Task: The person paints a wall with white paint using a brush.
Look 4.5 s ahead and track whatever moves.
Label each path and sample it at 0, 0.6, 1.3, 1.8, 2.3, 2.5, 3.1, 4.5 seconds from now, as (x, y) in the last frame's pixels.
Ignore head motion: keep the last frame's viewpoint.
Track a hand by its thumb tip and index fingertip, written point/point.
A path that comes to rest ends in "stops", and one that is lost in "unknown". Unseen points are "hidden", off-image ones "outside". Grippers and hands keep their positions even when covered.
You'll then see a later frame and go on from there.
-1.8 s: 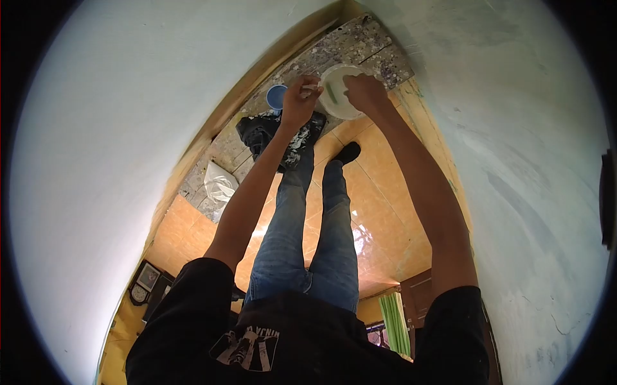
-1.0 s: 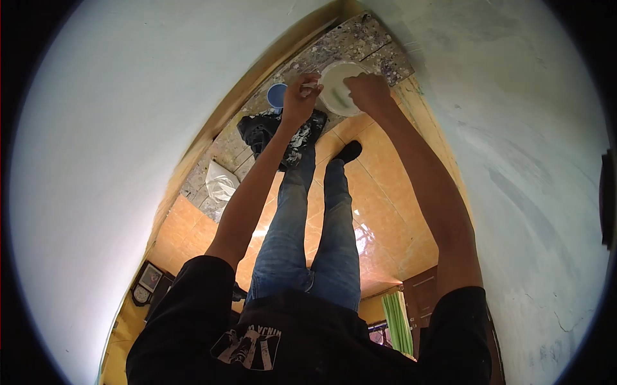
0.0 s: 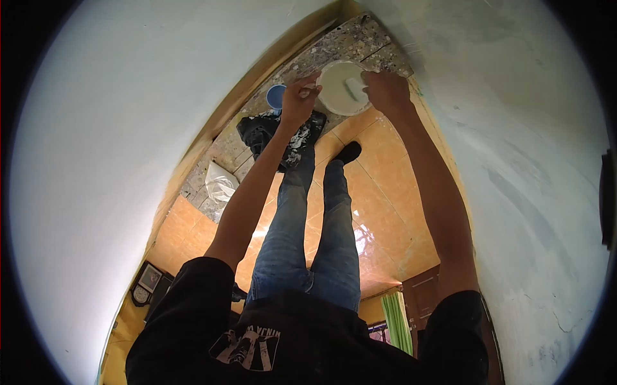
wide paintbrush with green and yellow bristles: (357, 89) (351, 87) (354, 97) (373, 116) (423, 189) (478, 265) (523, 335) hidden
small white cigarette: (310, 87) (311, 88) (312, 88) hidden hidden hidden hidden (549, 250)
left hand: (319, 88)/(319, 73) (320, 89)/(319, 74) (320, 90)/(318, 74) (319, 91)/(318, 79) (321, 110)/(318, 91) (350, 164)/(355, 144) (480, 261)/(485, 238) (551, 263)/(553, 239)
right hand: (365, 83)/(365, 76) (362, 94)/(365, 84) (366, 107)/(373, 98) (377, 143)/(373, 148) (406, 222)/(397, 223) (453, 291)/(436, 286) (494, 350)/(481, 346) unknown

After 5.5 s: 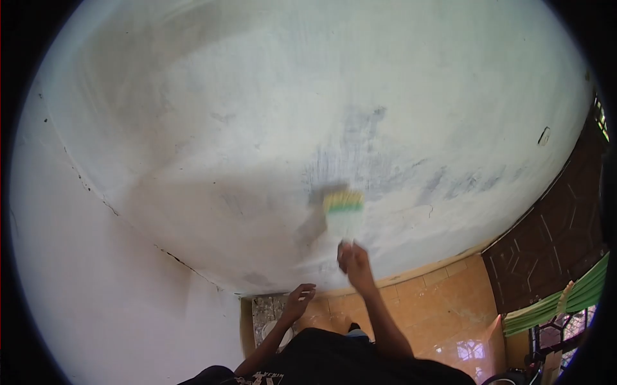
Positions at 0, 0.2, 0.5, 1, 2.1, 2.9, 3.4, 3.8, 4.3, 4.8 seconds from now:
wide paintbrush with green and yellow bristles: (344, 218) (368, 174) (364, 220) (372, 221) (425, 189) (417, 222) (419, 210) (436, 181) (445, 186) (449, 194)
small white cigarette: hidden hidden hidden hidden (359, 278) (367, 277) (373, 276) (378, 275) (384, 275) (390, 276)
left hand: (314, 292)/(313, 287) (318, 292)/(317, 287) (328, 290)/(328, 285) (341, 282)/(341, 278) (368, 278)/(365, 272) (374, 274)/(371, 270) (391, 279)/(388, 275) (386, 270)/(384, 266) (390, 281)/(388, 277) (392, 279)/(391, 275)
right hand: (347, 241)/(345, 260) (369, 205)/(362, 224) (368, 244)/(363, 260) (378, 242)/(375, 259) (430, 210)/(423, 228) (422, 235)/(419, 252) (424, 225)/(420, 242) (441, 199)/(433, 217) (447, 207)/(437, 225) (451, 211)/(440, 229)

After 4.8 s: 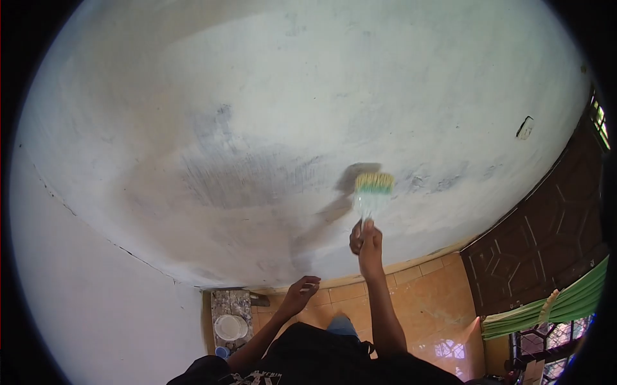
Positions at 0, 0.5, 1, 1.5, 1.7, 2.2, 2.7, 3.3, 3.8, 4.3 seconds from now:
wide paintbrush with green and yellow bristles: (372, 197) (375, 197) (389, 202) (394, 203) (396, 198) (406, 194) (417, 189) (394, 210) (386, 203) (379, 205)
small white cigarette: (314, 283) (321, 283) (335, 271) (343, 271) (348, 265) (357, 260) (368, 261) (371, 263) (355, 266) (359, 265)
left hand: (317, 287)/(318, 281) (329, 282)/(329, 277) (344, 269)/(342, 261) (350, 269)/(348, 261) (356, 262)/(354, 254) (365, 256)/(361, 246) (376, 258)/(373, 250) (377, 262)/(374, 255) (360, 264)/(358, 258) (362, 263)/(360, 258)
right hand: (372, 219)/(359, 240) (378, 218)/(368, 239) (393, 223)/(385, 242) (397, 223)/(392, 241) (399, 215)/(393, 233) (408, 208)/(402, 225) (420, 208)/(414, 225) (397, 225)/(395, 241) (392, 221)/(385, 237) (383, 222)/(378, 239)

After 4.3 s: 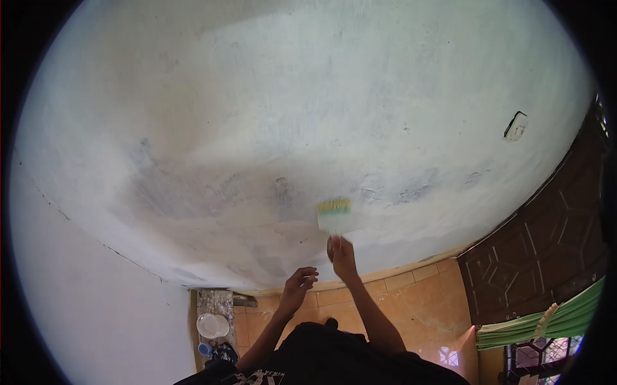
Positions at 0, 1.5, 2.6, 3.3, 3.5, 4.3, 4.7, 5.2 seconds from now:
wide paintbrush with green and yellow bristles: (334, 218) (401, 202) (396, 228) (427, 193) (408, 227) (430, 197) (420, 210) (399, 218)
small white cigarette: (310, 278) (337, 275) (366, 270) (372, 275) (369, 274) (376, 271) (361, 269) (355, 270)
left hand: (313, 277)/(314, 271) (342, 274)/(342, 268) (373, 269)/(371, 263) (377, 274)/(375, 269) (375, 273)/(372, 267) (380, 270)/(378, 263) (366, 269)/(363, 263) (362, 269)/(362, 263)
right hand: (335, 236)/(332, 253) (402, 219)/(395, 238) (401, 239)/(399, 256) (433, 212)/(426, 232) (414, 239)/(410, 257) (436, 213)/(427, 233) (424, 227)/(415, 245) (403, 235)/(396, 254)

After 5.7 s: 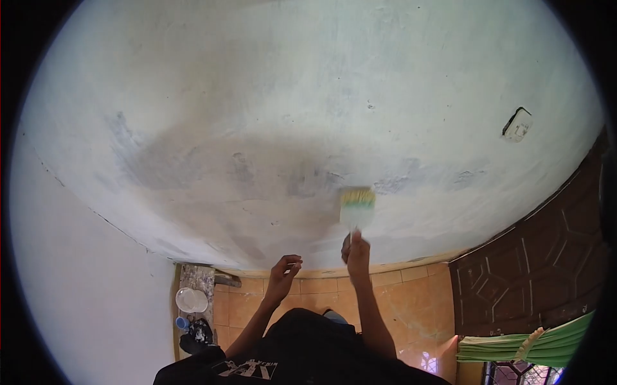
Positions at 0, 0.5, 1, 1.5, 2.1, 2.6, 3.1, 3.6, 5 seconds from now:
wide paintbrush with green and yellow bristles: (357, 211) (332, 212) (319, 217) (351, 221) (384, 207) (400, 209) (417, 208) (428, 200) (394, 231)
small white cigarette: (292, 267) (293, 266) (277, 266) (296, 264) (299, 269) (326, 266) (351, 258) (368, 253) (378, 256)
left hand: (299, 265)/(299, 259) (300, 265)/(301, 260) (283, 263)/(284, 258) (301, 267)/(303, 263) (304, 270)/(306, 266) (329, 268)/(330, 264) (356, 258)/(356, 253) (373, 252)/(372, 248) (383, 256)/(380, 250)
right hand: (357, 233)/(350, 253) (335, 230)/(327, 253) (320, 235)/(316, 252) (350, 237)/(342, 255) (383, 226)/(372, 247) (397, 229)/(386, 247) (417, 224)/(407, 242) (427, 218)/(421, 234) (395, 244)/(391, 249)

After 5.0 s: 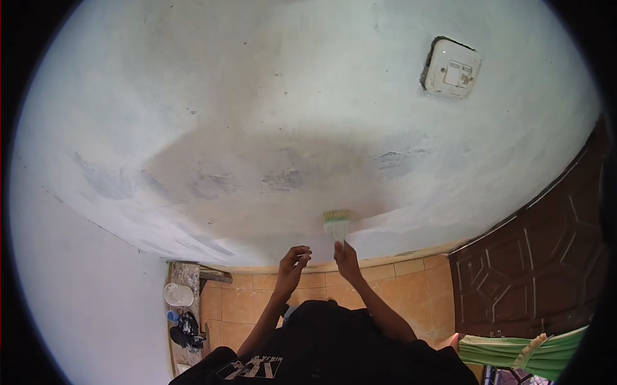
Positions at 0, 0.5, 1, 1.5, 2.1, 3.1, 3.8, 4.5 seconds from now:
wide paintbrush with green and yellow bristles: (336, 227) (339, 228) (335, 229) (356, 225) (353, 223) (319, 210) (296, 173) (294, 195)
small white cigarette: (304, 256) (300, 260) (305, 260) (313, 264) (311, 256) (291, 253) (278, 262) (260, 264)
left hand: (308, 256)/(308, 250) (304, 259)/(305, 254) (309, 259)/(311, 254) (318, 265)/(318, 260) (317, 255)/(318, 249) (297, 250)/(297, 245) (283, 260)/(284, 255) (263, 264)/(267, 259)
right hand: (336, 242)/(335, 247) (344, 244)/(342, 257) (340, 245)/(338, 255) (359, 241)/(356, 255) (354, 241)/(348, 257) (324, 231)/(319, 244) (296, 203)/(291, 221) (291, 221)/(289, 239)

